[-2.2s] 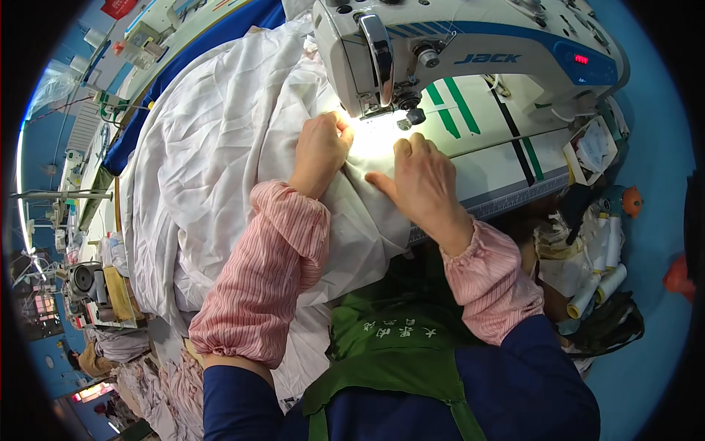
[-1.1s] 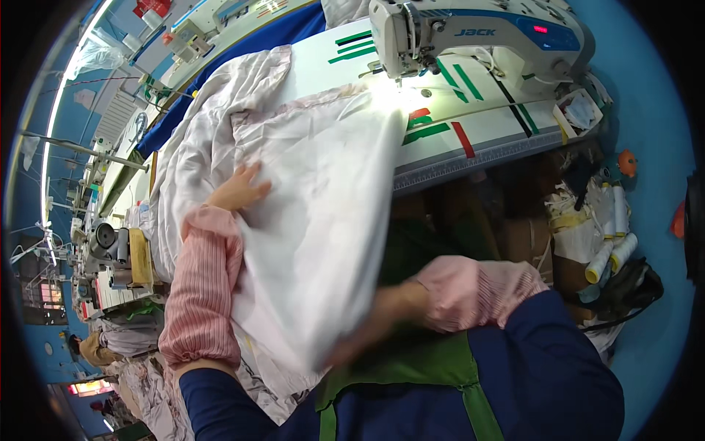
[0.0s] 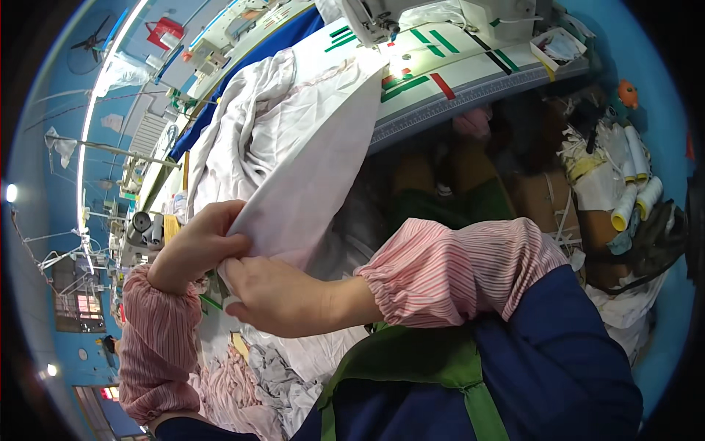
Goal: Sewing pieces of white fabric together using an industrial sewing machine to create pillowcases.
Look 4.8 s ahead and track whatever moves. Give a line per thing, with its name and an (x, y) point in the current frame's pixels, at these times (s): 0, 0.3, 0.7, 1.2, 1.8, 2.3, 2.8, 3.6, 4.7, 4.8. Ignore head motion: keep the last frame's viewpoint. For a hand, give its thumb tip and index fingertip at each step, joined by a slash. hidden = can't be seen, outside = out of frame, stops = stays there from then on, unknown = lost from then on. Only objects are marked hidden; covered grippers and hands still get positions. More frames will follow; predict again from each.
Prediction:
large white fabric piece: (292, 165) (274, 182) (255, 192) (261, 179) (340, 136) (341, 119) (338, 110) (335, 121) (350, 209) (364, 218)
left hand: (253, 243)/(268, 226) (220, 245)/(226, 232) (211, 228)/(223, 231) (232, 244)/(236, 248) (328, 150)/(315, 129) (319, 128)/(307, 109) (310, 103)/(299, 89) (298, 75)/(286, 69) (279, 149)/(272, 139) (279, 146)/(274, 137)
right hand: (236, 307)/(234, 284) (298, 260)/(286, 247) (298, 148)/(288, 138) (328, 146)/(323, 141) (474, 207)/(469, 197) (461, 172)/(454, 160) (435, 125)/(427, 115) (408, 78)/(403, 77) (481, 372)/(437, 358) (506, 413)/(467, 408)

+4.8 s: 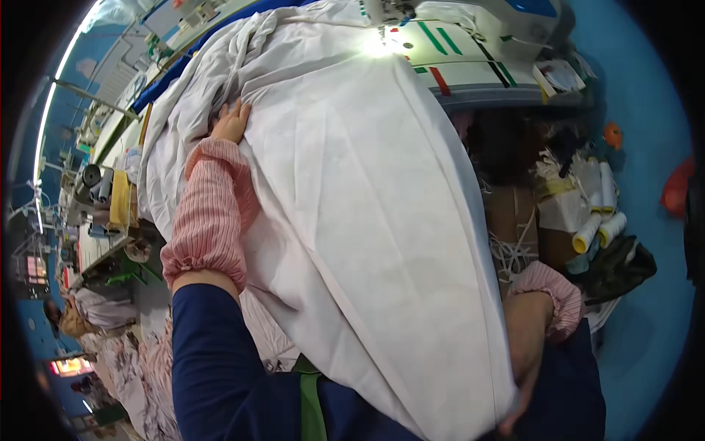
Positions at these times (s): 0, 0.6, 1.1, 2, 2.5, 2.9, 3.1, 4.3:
large white fabric piece: (336, 198) (343, 224) (348, 218) (344, 164) (323, 114) (322, 97) (320, 90) (318, 90)
left hand: (249, 109)/(245, 100) (329, 151)/(339, 117) (406, 357)/(429, 348) (428, 376)/(444, 368) (292, 124)/(267, 110) (286, 104)/(268, 93) (282, 90)/(271, 79) (265, 41)/(263, 41)
right hand: (490, 414)/(453, 411) outside/(436, 420) outside/(431, 424) (469, 304)/(469, 293) (450, 271)/(449, 261) (451, 231)/(448, 221) (445, 200)/(443, 189) (413, 83)/(402, 76)

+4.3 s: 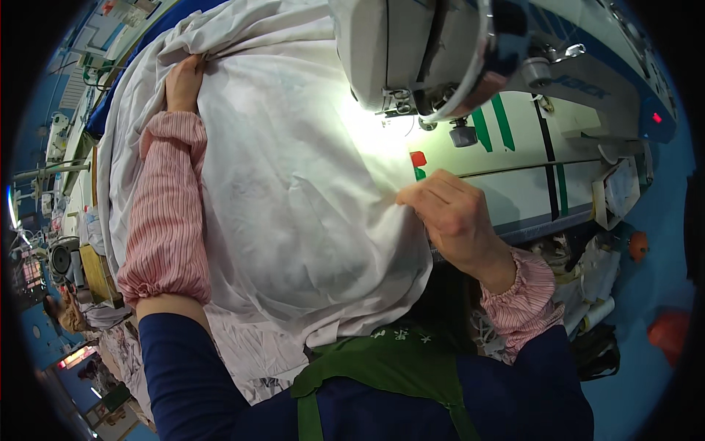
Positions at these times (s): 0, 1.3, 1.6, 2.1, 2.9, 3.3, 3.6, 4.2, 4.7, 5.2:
large white fabric piece: (275, 176) (248, 254) (240, 252) (243, 256) (282, 373) (276, 341) (259, 266) (286, 205) (278, 190) (267, 166)
left hand: (204, 58)/(203, 56) (329, 307)/(324, 303) (319, 304)/(317, 306) (323, 313)/(319, 299) (366, 428)/(364, 431) (379, 417)/(388, 415) (389, 405)/(387, 398) (281, 211)/(244, 169) (244, 115)/(225, 83) (235, 49)/(225, 37)
right hand: (422, 204)/(407, 200) (370, 289)/(365, 275) (335, 296)/(329, 281) (325, 327)/(328, 318) (394, 419)/(393, 413) (406, 396)/(403, 389) (360, 334)/(349, 323) (417, 331)/(407, 329) (421, 291)/(408, 284) (419, 228)/(404, 220)

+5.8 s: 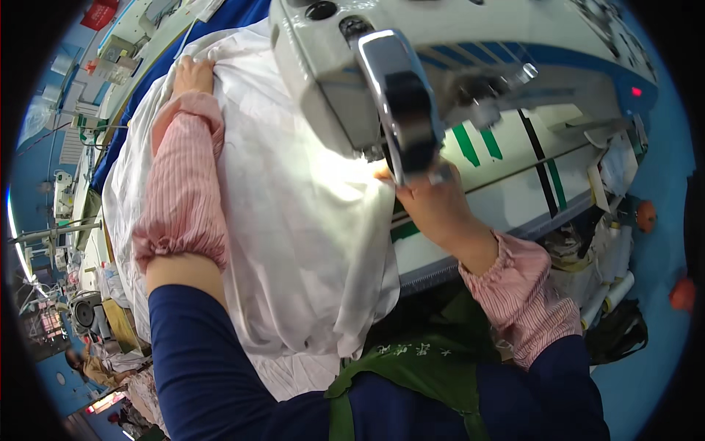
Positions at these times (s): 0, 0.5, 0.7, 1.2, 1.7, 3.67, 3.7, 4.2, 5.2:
large white fabric piece: (281, 193) (237, 250) (232, 239) (264, 228) (267, 249) (298, 313) (296, 307) (288, 268) (279, 233)
left hand: (214, 63)/(205, 60) (207, 281)/(165, 255) (192, 290)/(173, 278) (111, 65)/(103, 56) (152, 222)/(149, 211) (252, 289)/(223, 273) (249, 285)/(222, 270) (230, 236)/(221, 231) (207, 126)/(198, 132)
right hand: (387, 174)/(379, 165) (339, 227)/(334, 210) (302, 318)/(300, 302) (386, 393)/(366, 361) (375, 433)/(354, 416) (443, 377)/(436, 379) (443, 375)/(436, 377) (447, 345)/(435, 348) (417, 242)/(398, 241)

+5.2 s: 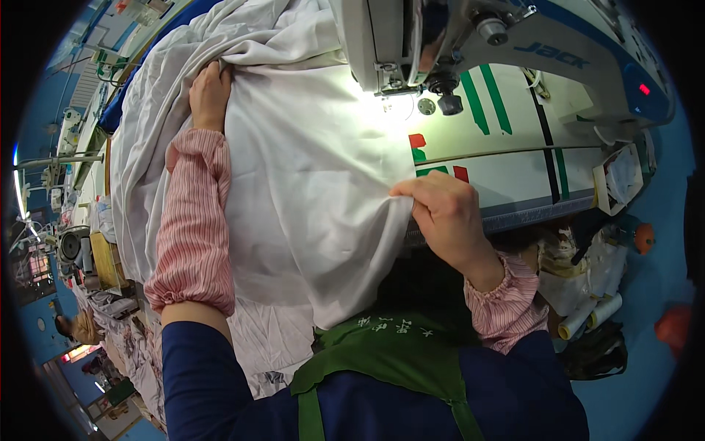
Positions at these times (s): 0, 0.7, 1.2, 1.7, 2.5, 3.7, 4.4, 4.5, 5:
large white fabric piece: (281, 171) (282, 149) (256, 212) (293, 307) (289, 350) (282, 187) (284, 157) (280, 151) (288, 130)
left hand: (229, 66)/(219, 71) (243, 22)/(238, 23) (247, 194)/(235, 158) (225, 193)/(217, 183) (389, 413)/(398, 409) (247, 164)/(225, 152) (238, 64)/(225, 55) (239, 52)/(226, 45) (249, 6)/(237, 4)
right hand: (418, 198)/(400, 190) (406, 132)/(398, 116) (337, 405)/(323, 377) (380, 414)/(378, 401) (386, 413)/(394, 402) (417, 310)/(410, 305) (415, 249)/(406, 239) (415, 233)/(404, 224) (407, 158)/(395, 151)

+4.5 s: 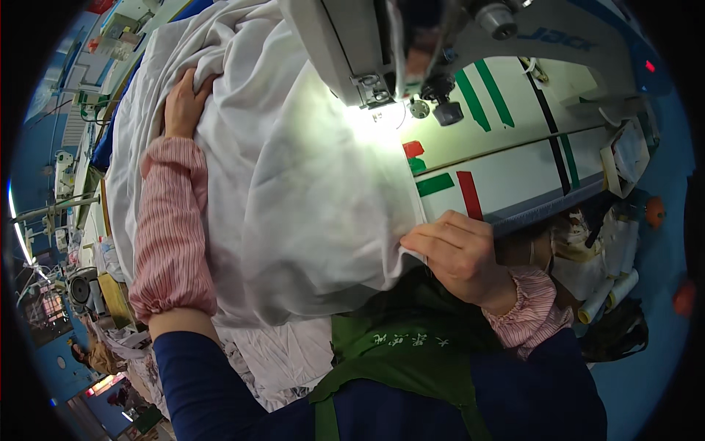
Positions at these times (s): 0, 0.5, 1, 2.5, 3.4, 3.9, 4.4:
large white fabric piece: (270, 176) (278, 153) (244, 172) (241, 253) (217, 188) (192, 159) (186, 157)
left hand: (215, 76)/(201, 71) (220, 26)/(207, 25) (213, 238)/(173, 209) (375, 275)/(387, 261) (391, 234)/(405, 219) (376, 168)/(385, 153) (372, 219)/(391, 181)
right hand: (422, 247)/(410, 240) (405, 167)/(391, 162) (422, 220)/(406, 223) (430, 253)/(424, 254) (431, 232)/(426, 226) (405, 166)/(401, 161) (501, 76)/(500, 71)

